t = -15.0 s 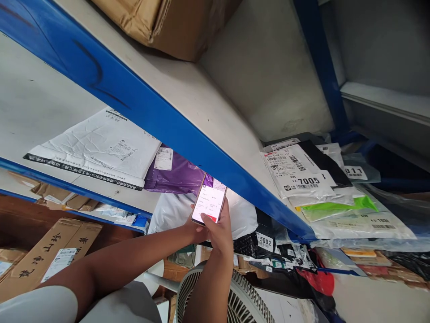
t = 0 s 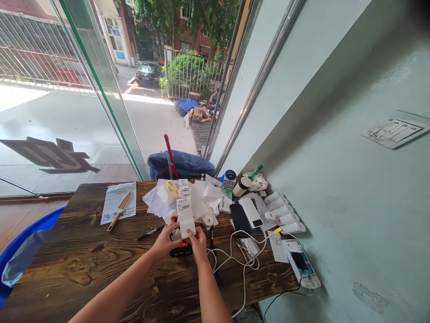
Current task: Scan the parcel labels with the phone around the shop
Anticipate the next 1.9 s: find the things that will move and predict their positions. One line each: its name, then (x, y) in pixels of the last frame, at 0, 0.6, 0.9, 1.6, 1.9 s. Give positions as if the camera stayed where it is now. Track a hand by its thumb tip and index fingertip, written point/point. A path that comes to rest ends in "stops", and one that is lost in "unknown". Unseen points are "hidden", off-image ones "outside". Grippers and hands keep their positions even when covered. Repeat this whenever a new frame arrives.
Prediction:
strip of numbered labels: (185, 210) (189, 210) (185, 215) (173, 237) (173, 239)
black and orange label printer: (181, 246) (182, 243) (174, 234) stops
left hand: (183, 240)/(182, 226) (179, 235)/(180, 226) (180, 233)/(179, 227) (169, 247)/(173, 241) (170, 249)/(167, 256)
right hand: (188, 229)/(191, 234) (193, 232)/(194, 226) (179, 241)/(176, 237) (171, 244)/(166, 246) (170, 248)/(167, 254)

